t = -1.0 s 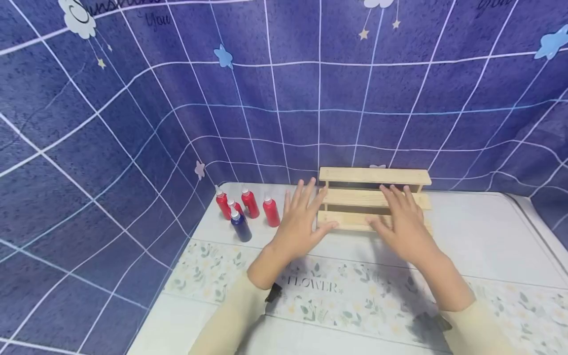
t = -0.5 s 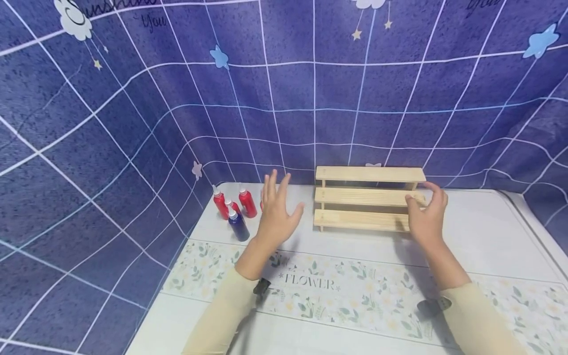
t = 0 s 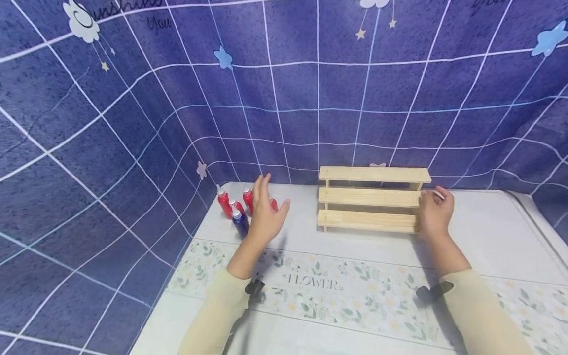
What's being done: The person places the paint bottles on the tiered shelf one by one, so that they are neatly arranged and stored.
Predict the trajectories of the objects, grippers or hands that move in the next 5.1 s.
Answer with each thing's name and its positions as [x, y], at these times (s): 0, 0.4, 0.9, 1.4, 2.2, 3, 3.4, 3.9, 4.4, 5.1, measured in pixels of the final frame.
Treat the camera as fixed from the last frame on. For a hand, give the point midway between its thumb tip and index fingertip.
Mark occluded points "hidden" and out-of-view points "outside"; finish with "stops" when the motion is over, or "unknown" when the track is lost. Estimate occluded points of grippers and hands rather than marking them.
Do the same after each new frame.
red paint bottle: [273, 206] [273, 206] [272, 209] [272, 210] [292, 204] [319, 192] [326, 190] [327, 186] [335, 182] [336, 182]
left hand: [273, 186] [268, 191] [267, 200] [266, 202] [285, 194] [309, 183] [317, 182] [321, 178] stops

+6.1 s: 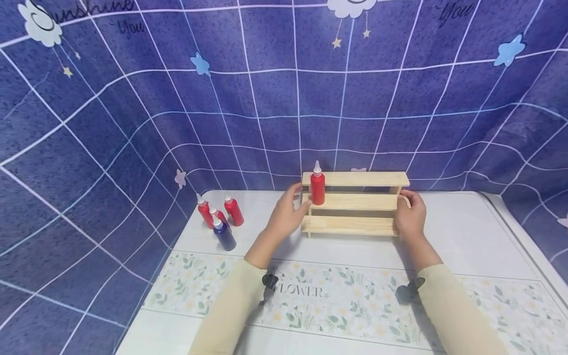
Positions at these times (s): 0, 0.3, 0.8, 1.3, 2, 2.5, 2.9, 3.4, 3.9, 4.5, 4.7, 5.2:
dark blue paint bottle: [224, 235] [224, 235] [224, 235] [224, 235] [224, 235] [224, 235] [224, 235] [224, 235] [225, 233] [226, 233] [227, 233] [240, 233]
left hand: [300, 192] [298, 198] [291, 205] [280, 206] [251, 206] [240, 210] [226, 208] [219, 212] [219, 222] [220, 228] [222, 227] [234, 225]

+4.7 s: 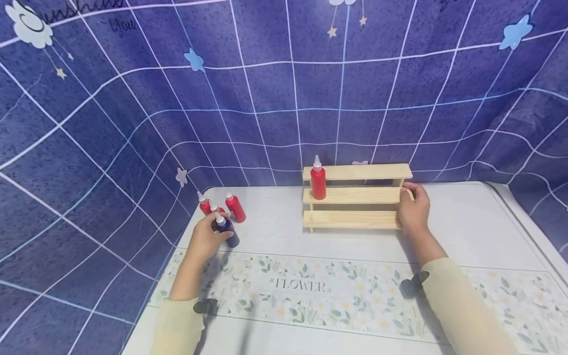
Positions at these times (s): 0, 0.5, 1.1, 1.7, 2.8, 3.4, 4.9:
dark blue paint bottle: [226, 231] [239, 231] [247, 228] [259, 225] [279, 216] [294, 212] [317, 209]
left hand: [223, 224] [234, 222] [242, 216] [255, 213] [275, 210] [290, 209] [314, 208]

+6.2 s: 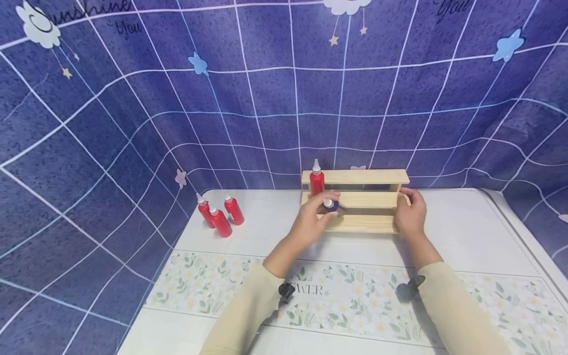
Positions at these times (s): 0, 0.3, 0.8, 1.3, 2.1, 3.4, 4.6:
dark blue paint bottle: [334, 206] [338, 205] [343, 200] [343, 193] [343, 188] stops
left hand: [332, 205] [337, 204] [344, 196] [342, 188] [336, 185] [332, 189] [333, 202]

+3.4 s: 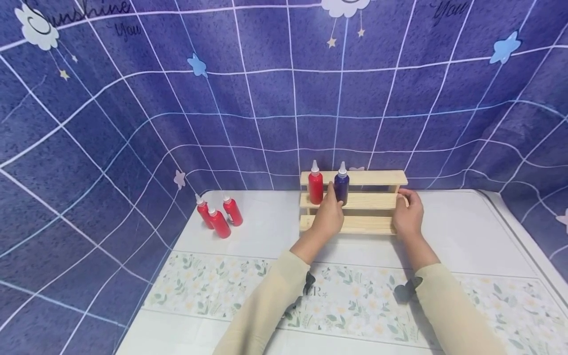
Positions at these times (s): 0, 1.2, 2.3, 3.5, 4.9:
left hand: [330, 191] [331, 204] [334, 215] [307, 217] [264, 229]

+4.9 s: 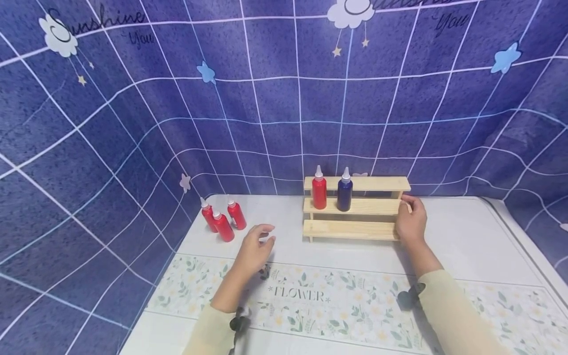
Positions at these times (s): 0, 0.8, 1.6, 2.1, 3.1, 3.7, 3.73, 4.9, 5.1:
red paint bottle: [224, 228] [224, 228] [224, 228] [223, 226] [226, 227] [227, 229] [227, 229] [239, 226] [240, 224]
left hand: [268, 233] [247, 234] [227, 238] [215, 232] [219, 226] [221, 228] [221, 227] [237, 215] [237, 212]

